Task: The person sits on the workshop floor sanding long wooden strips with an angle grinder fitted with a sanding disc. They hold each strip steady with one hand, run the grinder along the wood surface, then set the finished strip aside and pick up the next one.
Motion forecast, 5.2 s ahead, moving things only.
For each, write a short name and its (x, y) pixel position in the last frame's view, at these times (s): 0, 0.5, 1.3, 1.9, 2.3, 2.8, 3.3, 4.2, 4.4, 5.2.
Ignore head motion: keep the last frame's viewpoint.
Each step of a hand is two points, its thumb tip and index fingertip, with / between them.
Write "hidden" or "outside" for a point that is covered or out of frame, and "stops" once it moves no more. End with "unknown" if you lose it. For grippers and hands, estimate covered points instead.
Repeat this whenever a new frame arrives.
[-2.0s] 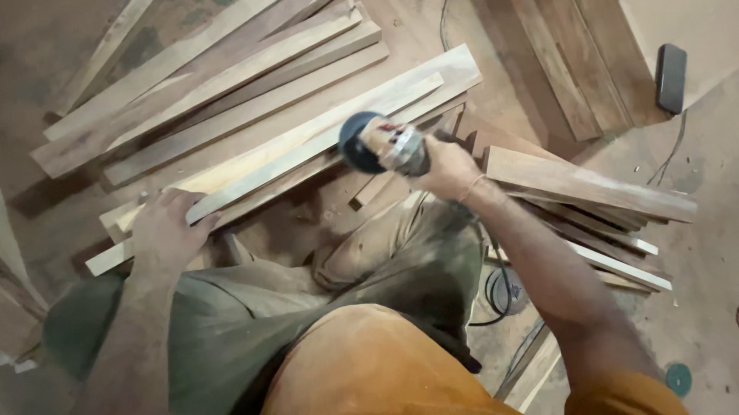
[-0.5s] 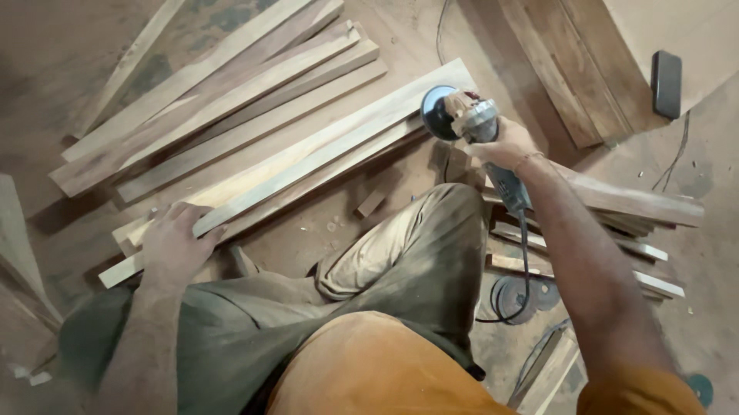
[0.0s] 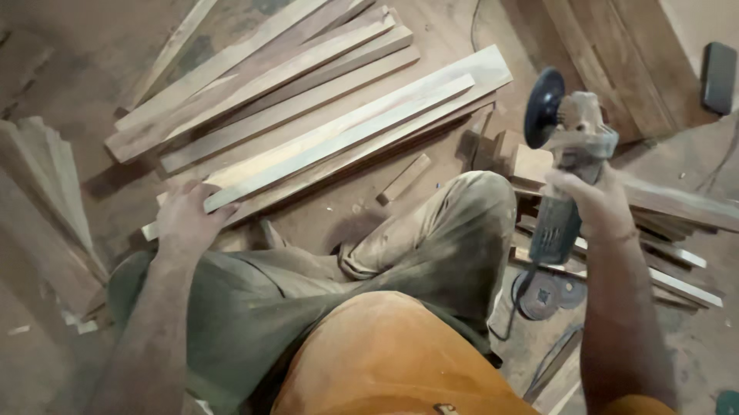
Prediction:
angle grinder with sanding disc: (574, 156) (502, 200) (471, 197) (417, 175) (367, 170) (349, 184) (352, 185) (339, 185) (334, 185) (346, 179)
long tapered wooden strip: (314, 154) (359, 133) (385, 118) (376, 117) (367, 122) (374, 117) (370, 118) (373, 119) (373, 118) (380, 118)
left hand: (237, 205)/(218, 195) (304, 185)/(292, 163) (302, 180)/(292, 162) (277, 187)/(277, 159) (260, 201)/(250, 181) (271, 204)/(265, 171) (276, 199)/(264, 175) (271, 201)/(264, 169) (274, 205)/(266, 171) (277, 204)/(265, 174)
right hand: (553, 174)/(556, 158) (494, 213)/(484, 196) (463, 216)/(455, 194) (408, 201)/(411, 182) (363, 198)/(369, 172) (343, 212)/(363, 179) (351, 215)/(369, 183) (339, 216)/(355, 180) (336, 219)/(352, 183) (343, 212)/(357, 176)

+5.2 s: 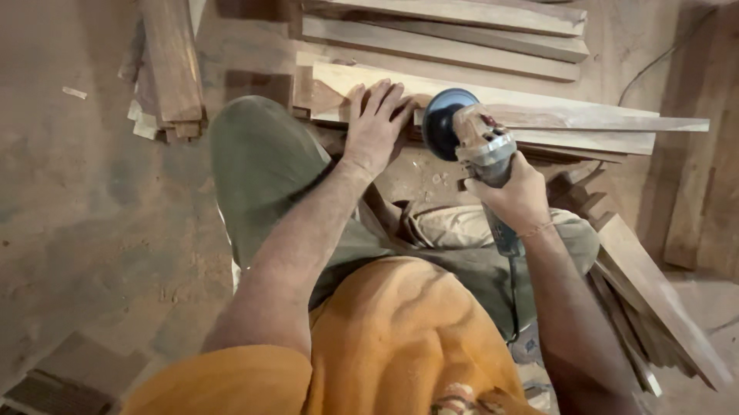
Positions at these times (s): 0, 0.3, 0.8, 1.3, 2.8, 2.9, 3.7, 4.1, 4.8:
angle grinder with sanding disc: (488, 154) (481, 152) (495, 155) (568, 174) (579, 180) (587, 183) (472, 162) (540, 168) (481, 164)
long tapered wooden strip: (559, 120) (558, 120) (559, 120) (562, 120) (565, 123) (566, 123) (520, 117) (511, 119) (510, 118)
left hand: (399, 136)/(410, 102) (398, 131)/(412, 101) (398, 135)/(410, 106) (411, 134)/(412, 107) (412, 131)/(411, 109) (415, 134)/(413, 103) (361, 131)/(360, 107) (357, 130)/(358, 110) (362, 125)/(362, 102)
right hand: (469, 182)/(497, 157) (464, 180)/(494, 158) (478, 180)/(508, 159) (544, 189)/(569, 178) (554, 195)/(571, 183) (562, 196)/(577, 186) (459, 186)/(493, 169) (526, 196)/(555, 174) (471, 191)/(501, 172)

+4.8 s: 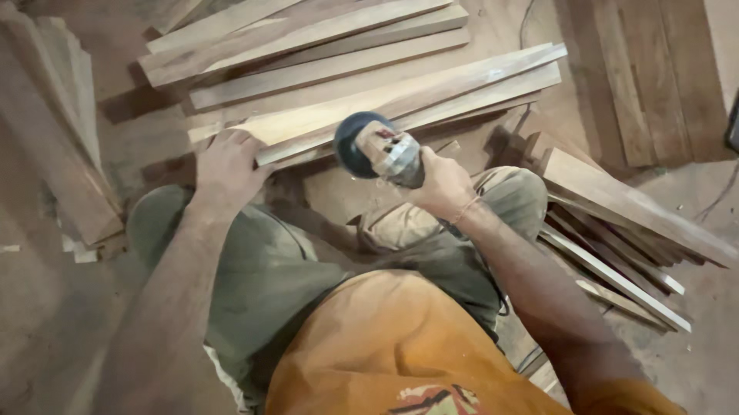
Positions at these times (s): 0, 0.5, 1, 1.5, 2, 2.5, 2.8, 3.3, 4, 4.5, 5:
angle grinder with sanding disc: (397, 159) (518, 119) (444, 142) (439, 144) (530, 119) (445, 141) (530, 119) (518, 126) (478, 131) (467, 135) (505, 125)
long tapered wooden strip: (406, 106) (404, 107) (372, 118) (363, 121) (365, 120) (358, 123) (356, 123) (342, 121) (298, 140) stops
left hand: (274, 167)/(264, 146) (270, 169)/(262, 150) (274, 161)/(256, 129) (291, 157)/(279, 142) (290, 153)/(277, 139) (288, 156)/(273, 141) (289, 158)/(272, 143) (224, 170)/(203, 142) (309, 149)/(293, 132) stops
right hand: (398, 188)/(421, 158) (500, 143)/(511, 125) (436, 169)/(453, 140) (435, 170)/(457, 146) (507, 138)/(519, 125) (440, 168)/(465, 143) (512, 139)/(527, 118) (497, 147)/(510, 124) (470, 155)/(492, 133) (463, 165)/(482, 146) (490, 148)/(512, 130)

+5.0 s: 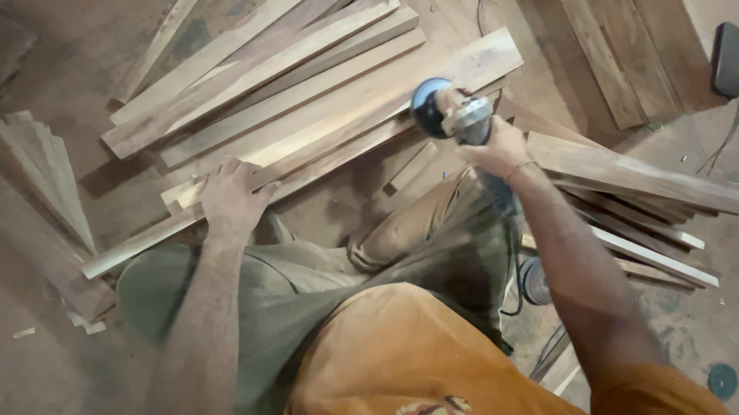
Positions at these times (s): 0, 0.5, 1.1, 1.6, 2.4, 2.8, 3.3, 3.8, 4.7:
angle grinder with sanding disc: (469, 123) (489, 137) (444, 134) (523, 132) (515, 173) (504, 166) (456, 148) (375, 163) (363, 155)
long tapered wooden strip: (268, 178) (267, 175) (269, 176) (268, 175) (371, 117) (369, 121) (404, 98) (395, 102) (392, 105)
left hand: (277, 186)/(259, 175) (277, 183)/(257, 170) (277, 185)/(257, 172) (249, 198)/(230, 177) (319, 174)/(305, 154) (242, 211)/(223, 195) (290, 178)/(274, 159) (280, 180)/(267, 162) (280, 180)/(269, 163)
right hand: (457, 149)/(478, 125) (470, 162)/(481, 141) (444, 165)/(462, 137) (505, 146)/(517, 127) (523, 172)/(498, 160) (515, 165)/(495, 162) (445, 173)/(449, 145) (373, 195)/(382, 159) (363, 186)/(376, 148)

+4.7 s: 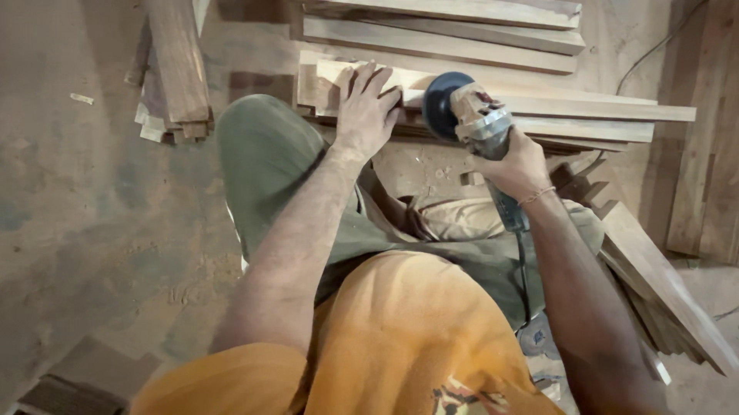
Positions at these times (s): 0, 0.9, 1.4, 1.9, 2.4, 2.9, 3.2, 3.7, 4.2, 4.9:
angle grinder with sanding disc: (486, 135) (483, 125) (473, 123) (502, 134) (566, 157) (469, 134) (478, 142) (550, 159) (539, 157) (509, 156)
long tapered wooden strip: (545, 107) (547, 107) (543, 107) (547, 109) (549, 106) (550, 107) (550, 108) (549, 108) (536, 107) (499, 108)
left hand: (397, 112)/(398, 92) (396, 114)/(403, 89) (394, 115)/(404, 86) (398, 112)/(401, 91) (396, 115)/(397, 93) (391, 114)/(399, 90) (396, 115)/(398, 94) (394, 116)/(397, 92) (390, 112)/(392, 89) (340, 116)/(339, 97)
right hand: (470, 161)/(497, 137) (466, 155)/(495, 130) (459, 154)/(486, 128) (485, 161)/(512, 137) (541, 169)/(567, 160) (457, 163)/(483, 137) (467, 169)/(496, 145) (531, 181)/(553, 163) (518, 179)/(546, 163) (498, 178)/(525, 166)

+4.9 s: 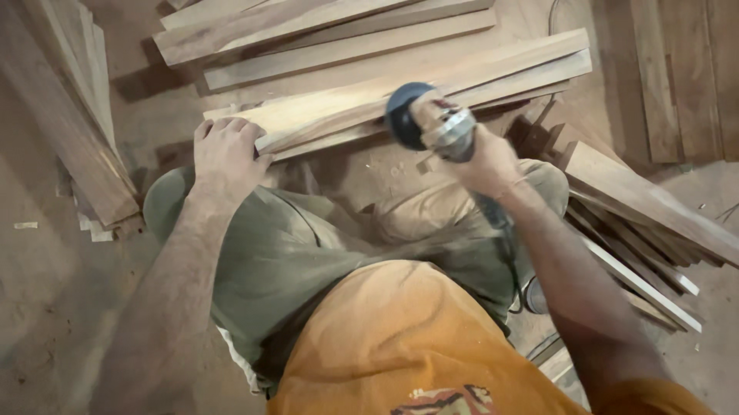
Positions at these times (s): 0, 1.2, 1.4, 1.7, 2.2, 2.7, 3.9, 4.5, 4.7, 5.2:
angle grinder with sanding disc: (449, 135) (538, 121) (546, 116) (448, 135) (492, 121) (515, 115) (520, 117) (610, 130) (632, 156) (535, 183)
long tapered wooden strip: (421, 92) (424, 92) (409, 97) (380, 106) (363, 111) (360, 109) (356, 110) (359, 110) (367, 104) (437, 85)
left hand: (269, 156)/(261, 138) (284, 150)/(276, 127) (265, 149)/(252, 122) (251, 159)/(229, 124) (296, 144)/(286, 123) (295, 143)/(283, 124) (290, 143)/(277, 124) (291, 142)/(278, 123) (300, 133)/(281, 117) (366, 124)/(353, 105)
right hand: (445, 161)/(470, 139) (519, 139)/(536, 125) (523, 136)/(538, 124) (436, 165)/(463, 138) (479, 144)/(504, 117) (503, 140)/(523, 117) (516, 149)/(533, 120) (584, 148)/(605, 129) (610, 167)/(611, 152) (531, 197)/(517, 170)

